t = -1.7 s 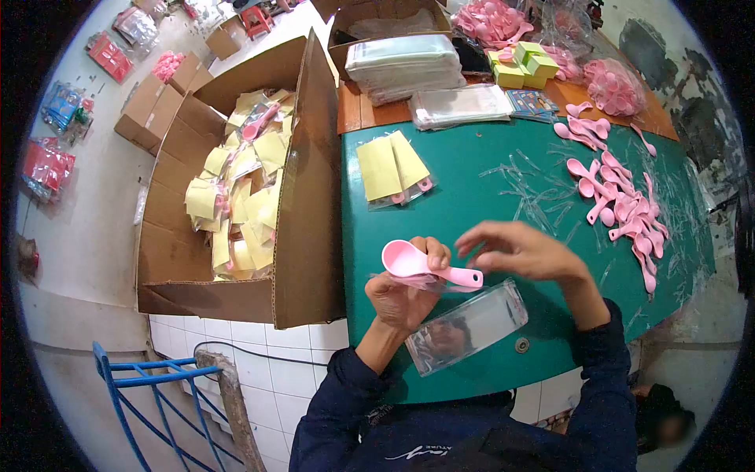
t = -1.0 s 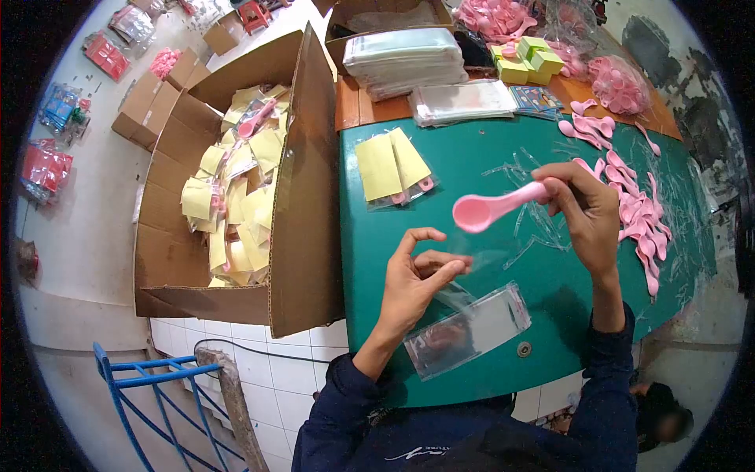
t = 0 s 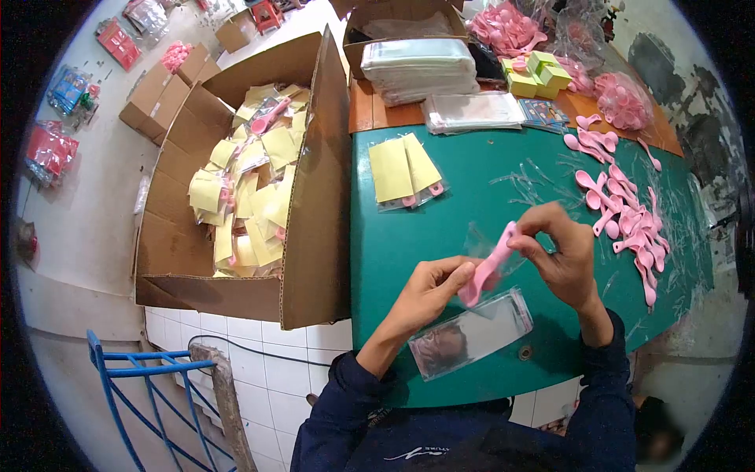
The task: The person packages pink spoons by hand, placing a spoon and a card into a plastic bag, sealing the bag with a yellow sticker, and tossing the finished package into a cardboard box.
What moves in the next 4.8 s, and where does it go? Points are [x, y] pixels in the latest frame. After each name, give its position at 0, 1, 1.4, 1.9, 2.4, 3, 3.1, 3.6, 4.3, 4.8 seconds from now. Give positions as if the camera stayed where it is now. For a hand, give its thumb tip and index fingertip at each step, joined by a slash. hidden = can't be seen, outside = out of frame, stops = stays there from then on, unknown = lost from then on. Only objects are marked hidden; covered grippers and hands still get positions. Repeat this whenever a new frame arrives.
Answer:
pink plastic spoon: [491, 263] [453, 287] [450, 296] [465, 317] [483, 282] [475, 273] [473, 272] [467, 265] [456, 279] [469, 274]
clear plastic bag: [481, 269] [457, 267] [458, 285] [476, 302] [486, 269] [450, 258] [449, 256] [448, 249] [446, 256] [453, 253]
picture card with yellow back: hidden [541, 111] [517, 248] [496, 285] [476, 264] [448, 242] [448, 240] [445, 233] [444, 241] [449, 240]
left hand: [472, 265]/[488, 264] [450, 240]/[470, 240] [463, 257]/[479, 262] [477, 293]/[469, 237] [450, 282]/[442, 237] [438, 298]/[421, 260] [438, 305]/[421, 265] [440, 308]/[428, 270] [434, 295]/[440, 276] [436, 297]/[449, 292]
right hand: [508, 244]/[517, 232] [558, 96]/[560, 92] [545, 235]/[545, 221] [505, 284]/[516, 269] [503, 263]/[512, 260] [479, 315]/[463, 285] [469, 308]/[458, 283] [455, 319]/[457, 306] [547, 204]/[549, 199] [478, 290]/[479, 279]

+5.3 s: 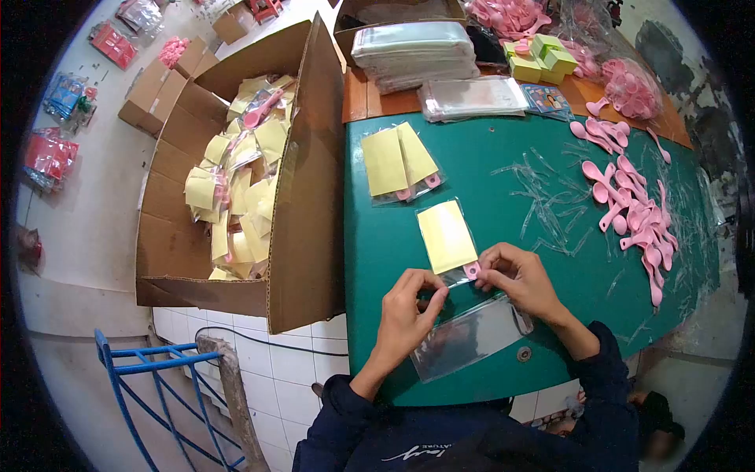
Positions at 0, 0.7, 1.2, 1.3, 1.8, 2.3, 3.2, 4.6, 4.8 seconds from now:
pink plastic spoon: [471, 270] [470, 273] [429, 191] stops
clear plastic bag: [448, 242] [447, 243] [402, 167] stops
picture card with yellow back: [447, 236] [445, 236] [399, 161] stops
pink plastic spoon: hidden hidden [606, 195] [605, 196] [622, 178] [517, 292] [509, 284] [447, 297] [447, 295]
clear plastic bag: hidden [469, 337] [469, 337] [480, 333] [479, 322] [471, 315] [470, 305] [442, 279] [443, 288]
picture card with yellow back: hidden hidden hidden hidden hidden hidden [547, 106] [541, 108] [513, 209]
left hand: [444, 289]/[439, 286] [442, 287]/[435, 269] [443, 251]/[438, 232] [486, 310]/[483, 289] [482, 304]/[479, 296] [471, 290]/[469, 280] [474, 288]/[476, 262] [439, 244]/[459, 243] [443, 241]/[462, 240]
right hand: [480, 275]/[484, 271] [479, 266]/[473, 246] [604, 211]/[610, 200] [604, 209]/[610, 198] [620, 179]/[626, 177] [518, 309]/[507, 276] [523, 281]/[516, 265] [559, 113]/[551, 103] [545, 207]/[540, 163]

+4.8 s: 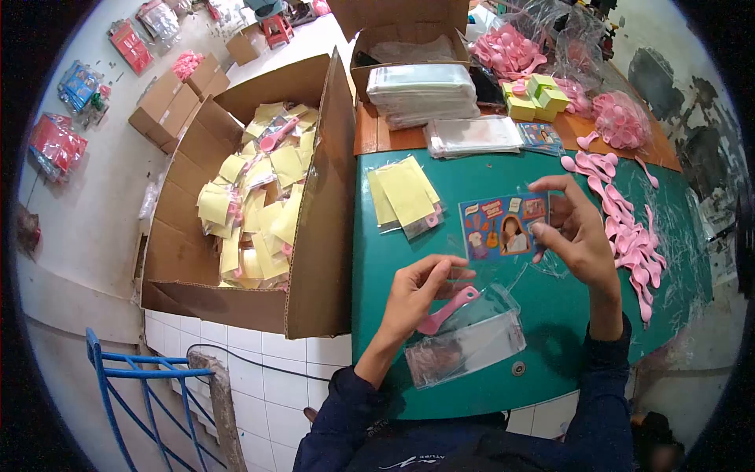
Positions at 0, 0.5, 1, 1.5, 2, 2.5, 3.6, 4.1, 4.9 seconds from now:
pink plastic spoon: [448, 309] [461, 318] [463, 316] [478, 289] [489, 253] hidden [474, 270] [487, 261] [487, 270]
clear plastic bag: [446, 301] [460, 307] [464, 311] [478, 280] [499, 249] [472, 247] stops
picture card with yellow back: [505, 227] [492, 291] [475, 297] [474, 272] [495, 241] [472, 231] [470, 234] stops
left hand: [446, 261]/[462, 261] [468, 286]/[474, 266] [474, 296]/[457, 247] [456, 293]/[448, 251] [445, 270]/[427, 239] [450, 288]/[438, 257] [454, 279]/[465, 274] [453, 284]/[457, 269] [466, 278]/[454, 274]
right hand: [533, 228]/[529, 193] [513, 281]/[505, 260] [484, 296]/[480, 287] [504, 270]/[511, 263] [514, 246]/[520, 239] [471, 307]/[472, 290] [545, 243]/[554, 210] [494, 275]/[500, 265] [494, 262]/[499, 262]

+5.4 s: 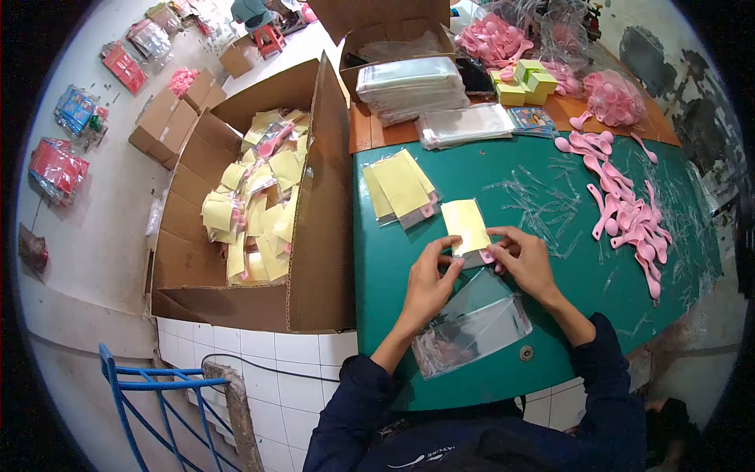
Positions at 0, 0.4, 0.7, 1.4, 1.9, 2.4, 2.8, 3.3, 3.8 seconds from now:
pink plastic spoon: [487, 256] [460, 229] [438, 209] stops
clear plastic bag: [467, 232] [425, 182] stops
picture card with yellow back: [465, 225] [425, 175] stops
pink plastic spoon: hidden hidden [604, 226] [588, 220] [587, 220] [536, 243] [521, 249] [487, 202] [444, 225]
clear plastic bag: [466, 308] [466, 308] [479, 300] [480, 269] [485, 266] [487, 273] [485, 269] [470, 229] [444, 215]
pink plastic spoon: hidden hidden hidden hidden [600, 242] [597, 223] stops
left hand: [462, 261]/[457, 240] [429, 220]/[416, 200] [489, 289]/[484, 263] [481, 265]/[483, 271] [482, 265]/[482, 269] [487, 272]/[488, 272] [486, 271]/[489, 271] [472, 209]/[480, 205] [443, 192]/[464, 199]
right hand: [491, 250]/[490, 233] [613, 228]/[608, 217] [613, 230]/[607, 216] [587, 224]/[587, 209] [587, 224]/[587, 214] [567, 220]/[571, 210] [554, 229]/[559, 218] [504, 167]/[506, 157] [470, 192]/[462, 199]

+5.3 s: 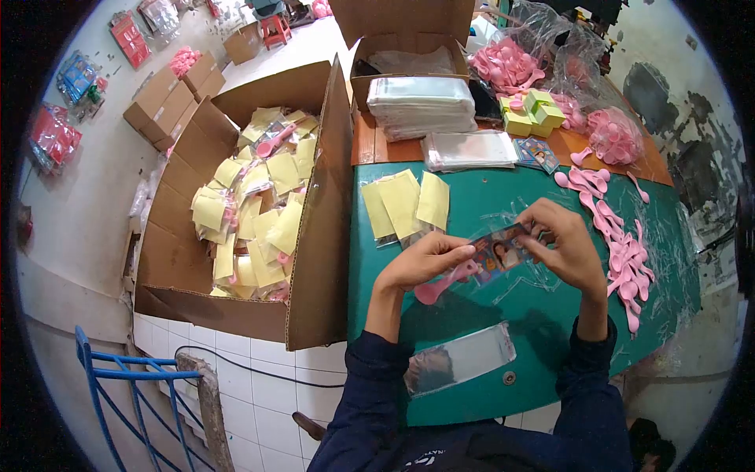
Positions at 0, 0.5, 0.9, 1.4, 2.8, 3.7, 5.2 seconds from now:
pink plastic spoon: [446, 282] [476, 290] [469, 309] [483, 272] hidden hidden [484, 296]
clear plastic bag: [454, 274] [481, 281] [477, 302] [475, 252] [470, 265] [468, 267] [465, 269]
picture card with yellow back: [498, 253] [493, 267] [469, 299] [477, 237] [471, 253] [470, 255] [465, 263]
left hand: [473, 251]/[476, 262] [474, 275]/[466, 234] [448, 308]/[445, 268] [454, 295]/[444, 267] [449, 298]/[439, 265] [447, 301]/[434, 257] [456, 305]/[451, 299]
right hand: [523, 240]/[523, 226] [503, 270]/[503, 259] [494, 290]/[493, 286] [480, 288]/[477, 269] [454, 322]/[460, 314] [457, 322]/[459, 309] [490, 300]/[495, 289]

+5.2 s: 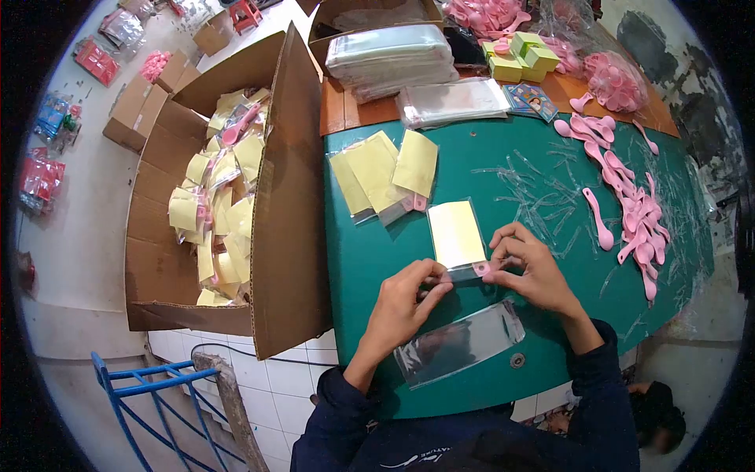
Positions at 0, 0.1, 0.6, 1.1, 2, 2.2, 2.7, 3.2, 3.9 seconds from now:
pink plastic spoon: [483, 270] [479, 270] [480, 267] [473, 267] [422, 210] stops
clear plastic bag: [458, 241] [457, 240] [457, 238] [454, 234] [387, 196] stops
picture card with yellow back: [457, 234] [456, 234] [456, 232] [453, 227] [383, 191] stops
pink plastic spoon: hidden hidden hidden hidden [584, 120] [586, 127] [612, 142] [497, 269] [457, 294]
clear plastic bag: [460, 343] [460, 343] [460, 343] [460, 343] [459, 341] [464, 340] [465, 344] [455, 346] [433, 341]
left hand: [448, 286]/[442, 279] [448, 283]/[441, 278] [448, 270]/[439, 263] [448, 273]/[445, 239] [482, 324]/[484, 305] [481, 322]/[475, 311] [483, 325]/[485, 314] [488, 325]/[487, 319] [439, 341]/[442, 340]
right hand: [488, 277]/[494, 264] [489, 272]/[493, 265] [487, 257]/[493, 250] [516, 242]/[516, 222] [578, 131]/[575, 124] [589, 136]/[583, 129] [622, 140]/[618, 129] [572, 229]/[556, 216] [551, 211]/[543, 204]

